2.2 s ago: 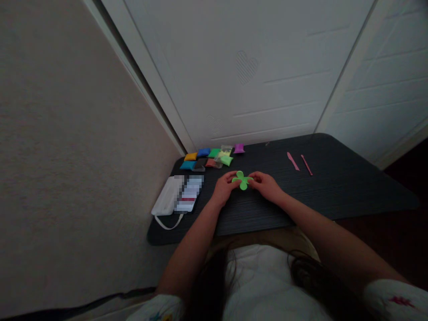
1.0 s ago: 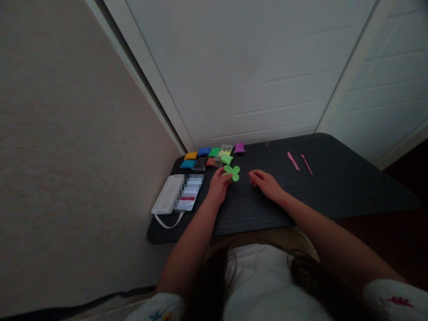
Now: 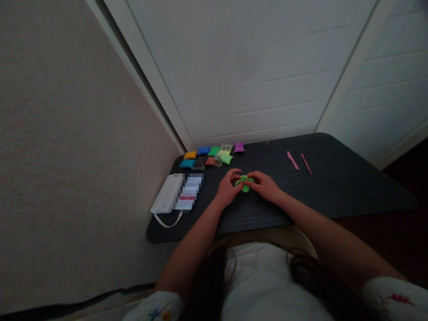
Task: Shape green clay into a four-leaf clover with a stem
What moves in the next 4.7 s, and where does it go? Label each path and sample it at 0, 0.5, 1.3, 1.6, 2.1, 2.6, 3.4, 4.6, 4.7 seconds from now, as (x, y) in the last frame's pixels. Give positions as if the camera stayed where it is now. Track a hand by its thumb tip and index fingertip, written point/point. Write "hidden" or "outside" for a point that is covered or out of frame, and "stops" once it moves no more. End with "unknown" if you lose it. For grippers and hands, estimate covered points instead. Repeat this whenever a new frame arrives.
green clay clover: (244, 183) (245, 180) (243, 179) (245, 180) (246, 180) (246, 182) (244, 182) (247, 174) (247, 174)
thin pink sculpting stick: (306, 164) (306, 164) (306, 164) (306, 164) (306, 164) (306, 164) (306, 164) (307, 156) (307, 155)
left hand: (245, 183)/(242, 172) (241, 182)/(243, 172) (241, 180)/(242, 171) (244, 181)/(245, 177) (243, 180)/(242, 178) (245, 182)/(245, 181) (244, 182)/(245, 182) (238, 167)/(240, 164) (238, 168)/(241, 165)
right hand: (247, 183)/(245, 179) (252, 182)/(246, 178) (251, 182)/(246, 177) (250, 182)/(246, 178) (249, 182)/(246, 176) (248, 181)/(247, 180) (247, 183)/(246, 182) (312, 162)/(314, 160) (310, 161)/(314, 161)

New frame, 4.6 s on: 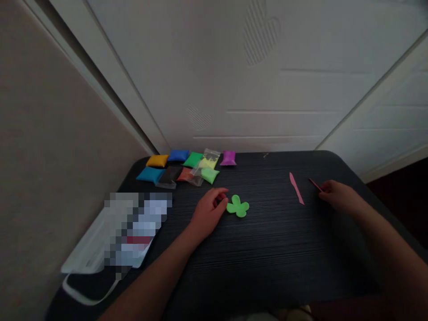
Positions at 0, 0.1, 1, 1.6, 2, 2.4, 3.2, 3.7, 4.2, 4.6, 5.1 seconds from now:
green clay clover: (238, 207) (238, 207) (238, 207) (238, 207) (238, 207) (237, 206) (239, 214) (239, 215) (239, 221) (240, 211) (239, 211)
thin pink sculpting stick: (317, 186) (317, 186) (316, 177) (252, 181) (258, 186) stops
left hand: (228, 200)/(230, 192) (227, 202)/(231, 195) (230, 205)/(235, 198) (229, 204)/(229, 194) (232, 204)/(232, 196) (232, 208)/(233, 204) (234, 219)/(237, 216) (235, 218)/(240, 211) (237, 220)/(242, 217) (239, 212)/(239, 206) (240, 212)/(240, 208)
right hand: (320, 194)/(322, 191) (319, 193)/(322, 192) (316, 177)/(313, 176) (255, 189)/(252, 184) (248, 203)/(249, 201) (246, 206)/(246, 203) (245, 210)/(240, 205) (244, 209)/(240, 206) (245, 205)/(243, 204) stops

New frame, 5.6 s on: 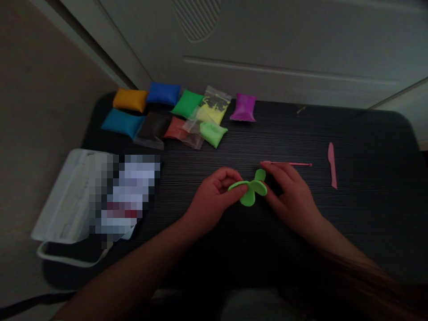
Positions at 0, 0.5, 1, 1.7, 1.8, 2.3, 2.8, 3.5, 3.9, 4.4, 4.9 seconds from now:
green clay clover: (248, 190) (256, 187) (261, 203) (261, 189) (260, 189) (250, 199) (250, 188) stops
green clay leaf: hidden hidden (242, 185) (244, 183) (245, 184) (232, 171) (253, 193) (255, 201) (258, 215) (227, 174) (257, 203)
left hand: (248, 188)/(243, 182) (252, 192)/(250, 189) (247, 190)/(247, 186) (246, 188)/(252, 178) (247, 190)/(251, 176) (232, 170)/(226, 168) (248, 200)/(250, 192) (247, 208)/(254, 204) (249, 221)/(252, 217) (225, 180)/(223, 175) (248, 210)/(251, 206)
right hand: (265, 185)/(261, 166) (259, 196)/(257, 189) (262, 208)/(259, 200) (261, 193)/(263, 189) (260, 193)/(262, 189) (253, 202)/(248, 194) (263, 203)/(258, 191) (264, 206)/(260, 200) (267, 220)/(268, 215) (280, 186)/(278, 182) (264, 205)/(265, 196)

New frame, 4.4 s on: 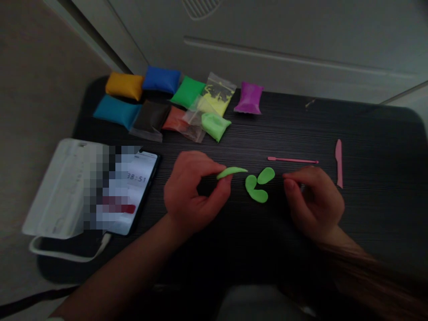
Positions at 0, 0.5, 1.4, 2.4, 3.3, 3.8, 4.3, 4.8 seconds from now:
green clay leaf: (231, 171) (262, 203) (259, 203) (258, 202) (263, 205) stops
left hand: (229, 177)/(227, 172) (252, 209)/(257, 206) (251, 209)/(256, 205) (252, 208)/(258, 203) (252, 211)/(257, 206) (252, 208)/(257, 202) (251, 211)/(259, 207) (252, 211)/(258, 206)
right hand: (286, 185)/(285, 181) (269, 204)/(272, 195) (267, 203)/(266, 199) (263, 208)/(264, 203) (268, 204)/(266, 199) (269, 206)/(269, 197) (270, 206)/(270, 202) (270, 209)/(270, 203)

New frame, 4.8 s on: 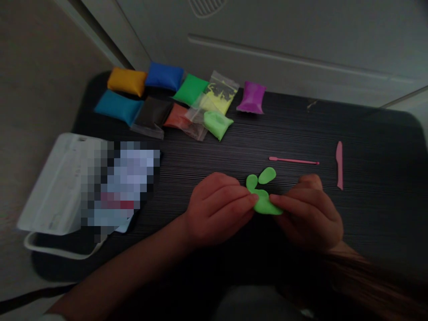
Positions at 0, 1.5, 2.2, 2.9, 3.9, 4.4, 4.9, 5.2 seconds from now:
green clay leaf: (267, 206) (263, 193) (266, 202) (257, 188) (248, 188) (252, 191) stops
left hand: (254, 209)/(260, 204) (260, 207)/(267, 184) (264, 216)/(271, 195) (255, 197)/(256, 179) (257, 193)/(252, 182) (259, 195)/(259, 188) (258, 198)/(260, 193) (260, 196)/(259, 185)
right hand: (272, 207)/(273, 201) (272, 196)/(267, 199) (269, 205)/(269, 210) (267, 207)/(269, 190) (266, 205)/(261, 190) (268, 201)/(261, 195) stops

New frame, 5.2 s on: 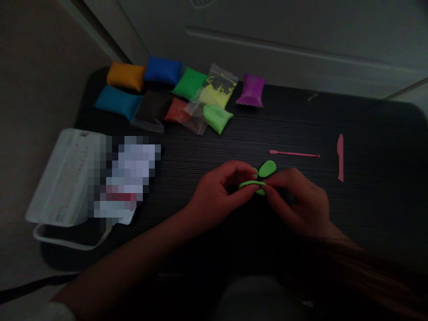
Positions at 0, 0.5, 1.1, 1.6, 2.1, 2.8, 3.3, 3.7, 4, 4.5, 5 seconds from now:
green clay leaf: (252, 184) (254, 186) (256, 186) (261, 185) (263, 186) (260, 190) (261, 185) (261, 187) (264, 191) stops
left hand: (259, 188)/(258, 177) (257, 191)/(259, 185) (256, 192)/(262, 185) (257, 192)/(258, 187) (255, 191)/(259, 187) (255, 193)/(259, 191) (258, 194)/(263, 186) (258, 196)/(262, 190) (258, 198)/(263, 194) (259, 201)/(263, 197) (257, 198)/(262, 194)

